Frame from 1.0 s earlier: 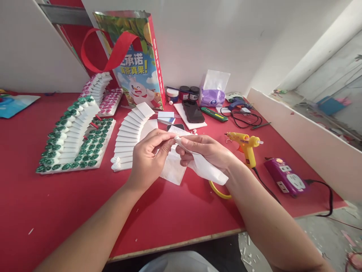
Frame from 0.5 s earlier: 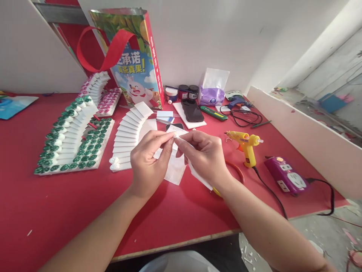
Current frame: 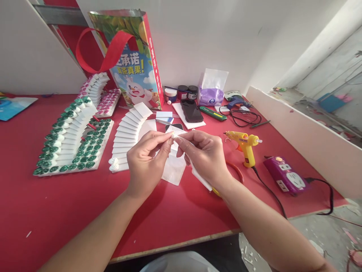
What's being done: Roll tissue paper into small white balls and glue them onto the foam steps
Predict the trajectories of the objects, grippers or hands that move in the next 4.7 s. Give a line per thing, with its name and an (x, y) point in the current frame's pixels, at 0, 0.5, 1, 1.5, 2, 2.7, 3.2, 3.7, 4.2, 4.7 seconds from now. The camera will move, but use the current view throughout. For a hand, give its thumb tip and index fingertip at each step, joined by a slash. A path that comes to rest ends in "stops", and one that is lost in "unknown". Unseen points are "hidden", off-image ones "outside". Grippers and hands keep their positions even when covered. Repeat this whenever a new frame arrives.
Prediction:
white tissue paper: (197, 174) (191, 174) (196, 171) (206, 161) (187, 168) (195, 158) (200, 163) (191, 160) (185, 181) (190, 156)
left hand: (172, 139)/(179, 135) (172, 143)/(182, 135) (175, 143)/(183, 137) (174, 142)/(181, 140) (174, 142)/(179, 136) (172, 140)/(178, 137) (174, 141)/(180, 136) (169, 138)/(171, 132) (179, 148)/(188, 148) (172, 140)/(174, 135)
right hand: (176, 137)/(177, 146) (177, 138)/(176, 147) (175, 140)/(178, 148) (180, 136)/(177, 145) (177, 142)/(176, 151) (186, 125)/(173, 139) (177, 150)/(172, 149) (199, 150)/(181, 128) (178, 142)/(174, 153) (179, 132)/(181, 143)

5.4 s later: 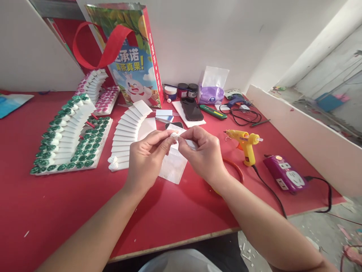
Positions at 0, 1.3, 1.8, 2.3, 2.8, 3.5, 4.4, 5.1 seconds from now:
white tissue paper: (182, 141) (191, 155) (182, 141) (180, 138) (193, 154) (176, 135) (192, 155) (178, 138)
right hand: (178, 139)/(184, 146) (189, 119)/(178, 140) (178, 141)/(181, 148) (180, 140)/(180, 147) (187, 121)/(174, 140) (177, 140)/(181, 148) (190, 121)/(175, 143) (178, 141)/(178, 147)

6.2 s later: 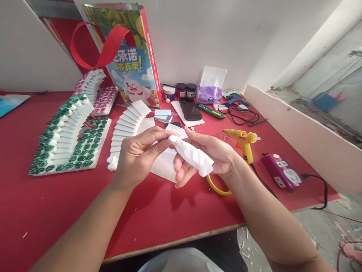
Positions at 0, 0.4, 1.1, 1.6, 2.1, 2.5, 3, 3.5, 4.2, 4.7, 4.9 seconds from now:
white tissue paper: (193, 156) (189, 146) (179, 137) (179, 137) (176, 138) (178, 138) (188, 145) (173, 134) (176, 139) stops
left hand: (173, 141)/(179, 137) (174, 141)/(180, 135) (174, 137)/(178, 132) (173, 141)/(182, 130) (176, 140)/(179, 133) (177, 141)/(181, 136) (172, 136)/(174, 132) (172, 137)/(174, 129) (178, 141)/(181, 135) (173, 140)/(177, 133) (175, 142)/(182, 132)
right hand: (183, 128)/(175, 151) (181, 126)/(182, 145) (176, 137)/(183, 145) (179, 137)/(179, 145) (177, 139)/(179, 145) (180, 141)/(182, 147) (181, 129)/(174, 138) (176, 137)/(175, 143) (179, 141)/(178, 147) stops

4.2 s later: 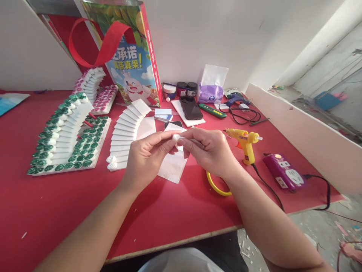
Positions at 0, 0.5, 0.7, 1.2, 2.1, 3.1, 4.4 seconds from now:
right hand: (180, 140)/(178, 147) (178, 139)/(179, 150) (180, 138)/(180, 149) (179, 131)/(177, 144) (179, 138)/(180, 145) (178, 133)/(175, 140) (176, 137)/(178, 141)

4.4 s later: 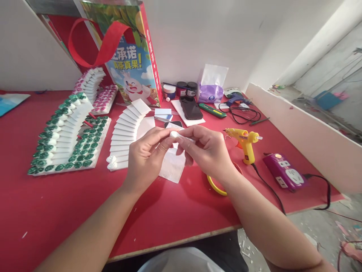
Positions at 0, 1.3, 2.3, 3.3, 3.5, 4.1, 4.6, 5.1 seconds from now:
left hand: (176, 137)/(182, 132) (174, 135)/(176, 130) (178, 141)/(182, 134) (179, 145)/(178, 145) (178, 143)/(179, 143) (177, 138)/(179, 134) (176, 139)/(183, 135) (176, 137)/(177, 134)
right hand: (175, 137)/(177, 141) (174, 136)/(179, 144) (180, 141)/(181, 150) (185, 143)/(179, 150) (180, 142)/(174, 148) (177, 139)/(176, 151) (177, 139)/(177, 152) (184, 136)/(182, 144)

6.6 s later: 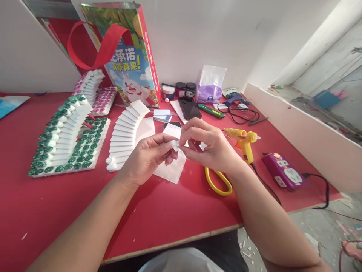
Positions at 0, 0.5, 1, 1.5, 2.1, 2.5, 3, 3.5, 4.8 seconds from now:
white tissue paper: (175, 145) (176, 142) (173, 145) (159, 153) (180, 148) stops
yellow hot glue gun: (244, 140) (244, 140) (244, 140) (244, 140) (244, 139) (236, 149) (223, 158) (222, 160) (255, 132)
left hand: (177, 143)/(180, 143) (177, 142)/(180, 141) (177, 148)/(175, 150) (164, 158)/(161, 158) (180, 147)/(180, 143) (180, 147)/(179, 143) (182, 148)/(181, 146) (181, 148)/(181, 144) (181, 148)/(180, 143)
right hand: (183, 147)/(181, 149) (180, 140)/(182, 143) (187, 120)/(189, 130) (248, 156)/(264, 171) (229, 142)/(243, 153) (221, 156)/(220, 163) (209, 166)/(216, 174) (209, 167)/(225, 179) (239, 136)/(245, 142)

